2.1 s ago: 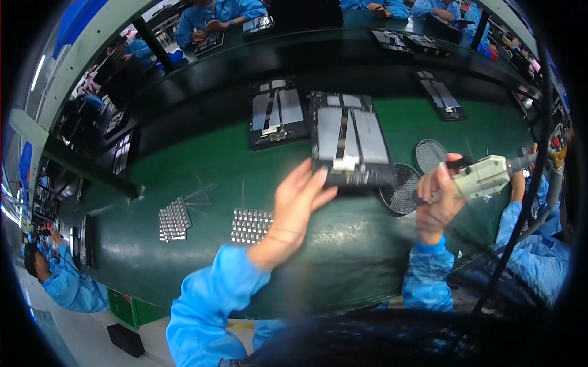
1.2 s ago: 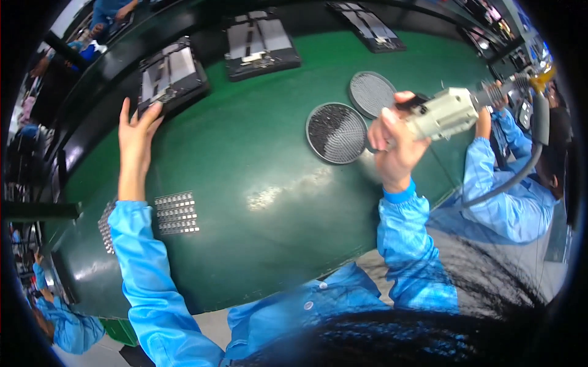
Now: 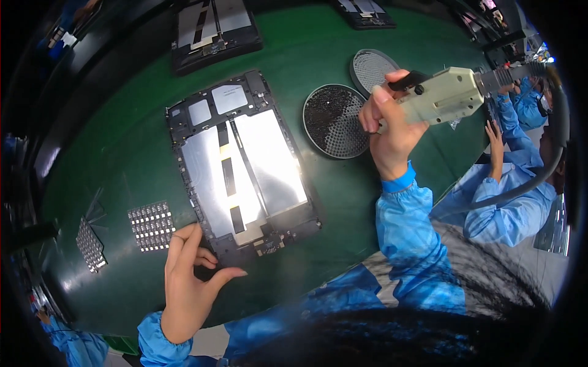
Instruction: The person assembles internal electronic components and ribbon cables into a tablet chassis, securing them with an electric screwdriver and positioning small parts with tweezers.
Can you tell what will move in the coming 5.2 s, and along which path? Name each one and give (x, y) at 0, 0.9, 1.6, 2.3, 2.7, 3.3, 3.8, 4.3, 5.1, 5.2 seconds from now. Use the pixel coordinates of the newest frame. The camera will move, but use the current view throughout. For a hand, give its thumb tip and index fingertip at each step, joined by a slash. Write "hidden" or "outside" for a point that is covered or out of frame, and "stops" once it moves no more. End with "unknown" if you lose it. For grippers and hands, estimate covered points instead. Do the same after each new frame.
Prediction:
pale green electric screwdriver: (441, 97) (341, 126) (300, 178) (256, 191) (209, 205) (211, 195) (215, 198) (379, 141) (443, 96) (443, 97)
small circuit board: hidden (172, 203) (217, 225) (216, 227) (219, 224) (218, 224) (214, 222) (210, 220) (206, 224) (208, 225)
left hand: (237, 275)/(201, 225) (182, 218)/(173, 207) (214, 235)/(213, 218) (215, 236)/(207, 225) (216, 235)/(202, 209) (218, 240)/(206, 211) (220, 236)/(204, 208) (217, 236)/(202, 209) (210, 237)/(194, 206) (210, 237)/(195, 206)
right hand: (375, 90)/(387, 73) (242, 144)/(245, 96) (221, 184)/(215, 133) (190, 200)/(189, 147) (171, 208)/(166, 163) (176, 201)/(179, 169) (173, 211)/(167, 193) (228, 180)/(235, 117) (370, 93)/(383, 69) (370, 93)/(384, 69)

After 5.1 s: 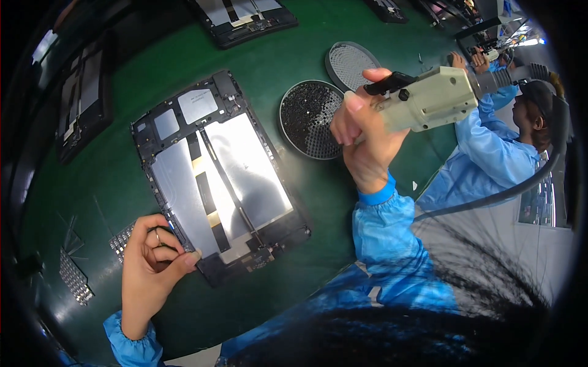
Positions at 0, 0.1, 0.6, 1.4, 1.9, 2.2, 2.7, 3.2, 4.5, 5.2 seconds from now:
pale green electric screwdriver: (430, 99) (430, 100) (422, 107) (233, 303) (179, 322) (185, 314) (236, 288) (444, 215) (424, 140) (439, 134)
open tablet chassis: (219, 176) (219, 176) (219, 176) (219, 176) (219, 176) (219, 176) (219, 176) (213, 176) (73, 86) (59, 113)
open tablet chassis: (243, 18) (243, 18) (243, 18) (243, 18) (243, 18) (243, 18) (243, 18) (243, 18) (243, 18) (142, 30)
left hand: (191, 256)/(169, 224) (191, 256)/(170, 223) (189, 258)/(166, 224) (187, 244)/(177, 220) (186, 249)/(178, 221) (187, 247)/(178, 222) (185, 249)/(180, 224) (231, 270)/(187, 246) (62, 134)/(66, 127) (129, 81)/(123, 68)
right hand: (352, 94)/(366, 67) (352, 94)/(366, 67) (331, 113)/(349, 97) (174, 253)/(172, 212) (166, 267)/(150, 245) (169, 260)/(155, 238) (176, 258)/(181, 240) (311, 213)/(352, 143) (340, 140)/(359, 107) (358, 129)/(377, 100)

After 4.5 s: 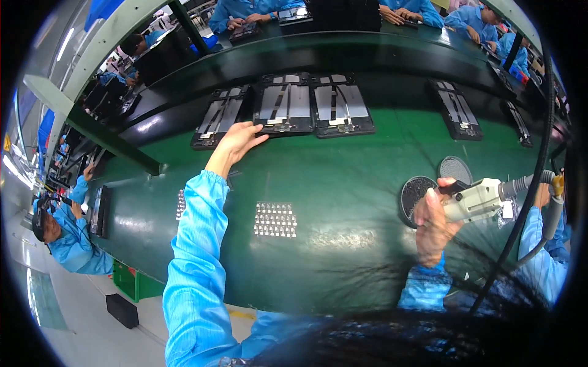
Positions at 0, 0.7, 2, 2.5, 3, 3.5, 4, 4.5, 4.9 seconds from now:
pale green electric screwdriver: (473, 201) (483, 198) (479, 175) (475, 177) (495, 179) (435, 179) (433, 182) (430, 184) (419, 192)
open tablet chassis: (342, 106) (341, 101) (344, 115) (369, 205) (377, 208) stops
small circuit board: hidden hidden hidden hidden hidden (325, 198) (361, 241) stops
left hand: (259, 124)/(259, 123) (322, 126)/(321, 116) (306, 124)/(312, 125) (332, 245)/(320, 219) (306, 215)/(306, 188) (324, 200)/(322, 194) (356, 242)/(355, 237) (355, 242)/(355, 237) (354, 245)/(349, 228)
right hand: (429, 192)/(442, 179) (439, 189)/(451, 176) (444, 175)/(451, 165) (438, 179)/(446, 170) (465, 172)/(469, 156) (380, 193)/(387, 174) (386, 193)/(393, 172) (386, 197)/(393, 172) (365, 206)/(382, 185)

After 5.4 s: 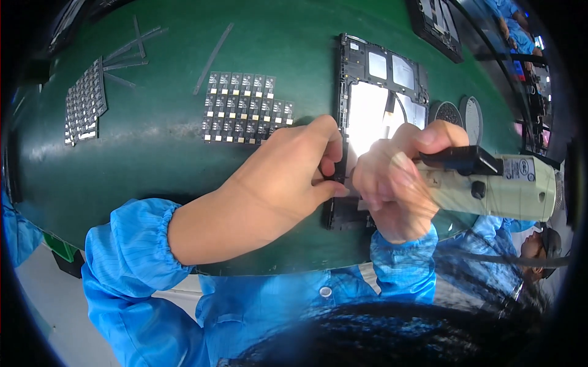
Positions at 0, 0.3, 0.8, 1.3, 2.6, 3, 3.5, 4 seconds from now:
pale green electric screwdriver: (492, 185) (486, 183) (477, 197) (475, 183) (515, 167) (510, 243) (484, 225) (477, 228)
left hand: (328, 184)/(327, 156) (329, 183)/(329, 155) (335, 180)/(328, 153) (326, 180)/(316, 154) (330, 192)/(318, 163) (333, 175)/(325, 157) (331, 166)/(327, 153) (334, 165)/(331, 155)
right hand: (385, 158)/(421, 131) (380, 160)/(412, 132) (352, 162)/(396, 147) (358, 184)/(396, 157) (478, 135)/(488, 125) (461, 230)/(499, 192) (389, 207)/(442, 175) (380, 204)/(422, 174)

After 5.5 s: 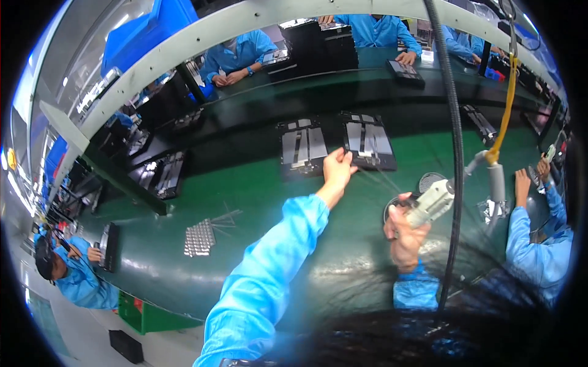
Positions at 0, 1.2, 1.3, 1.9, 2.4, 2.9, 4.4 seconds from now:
pale green electric screwdriver: (432, 203) (449, 211) (449, 211) (447, 206) (444, 209) (448, 213) (435, 208)
open tablet chassis: (369, 140) (288, 162) stops
open tablet chassis: (303, 147) (299, 190) (304, 197) (338, 235) (331, 234) stops
left hand: (349, 155)/(343, 151) (269, 212)/(275, 204) (273, 224)/(277, 214) (309, 284)/(298, 259) (267, 255)/(268, 230) (268, 260)/(265, 233) (264, 237)/(265, 232)
right hand: (394, 209)/(403, 197) (417, 210)/(428, 197) (416, 210)/(426, 197) (409, 210)/(420, 199) (409, 213)/(420, 202) (417, 212)/(425, 196) (400, 212)/(411, 201)

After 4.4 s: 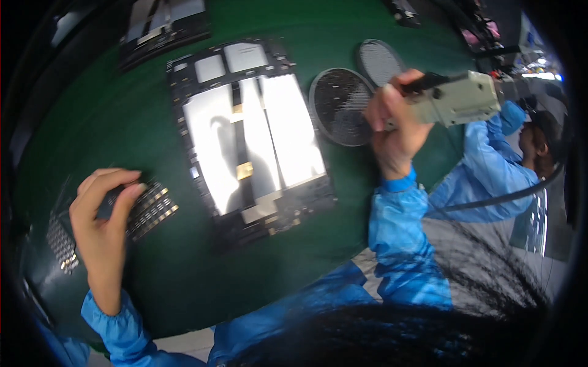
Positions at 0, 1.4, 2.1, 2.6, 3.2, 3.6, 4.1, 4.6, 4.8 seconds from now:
pale green electric screwdriver: (455, 101) (313, 139) (299, 136) (308, 135) (301, 167) (511, 130) (470, 116) (463, 107) (462, 107)
small circuit board: (142, 180) (220, 193) (218, 193) (219, 193) (214, 197) (211, 200) (207, 203) stops
left hand: (134, 189)/(131, 179) (219, 207)/(204, 181) (220, 206)/(204, 184) (219, 206)/(204, 185) (226, 206)/(203, 180) (220, 210)/(203, 186) (209, 215)/(192, 192) stops
right hand: (388, 90)/(402, 74) (181, 166)/(197, 106) (186, 163)/(196, 115) (184, 168)/(196, 139) (186, 195)/(198, 156) (427, 117)/(437, 66) (402, 97)/(412, 77) (390, 93)/(399, 73) (387, 94)/(397, 78)

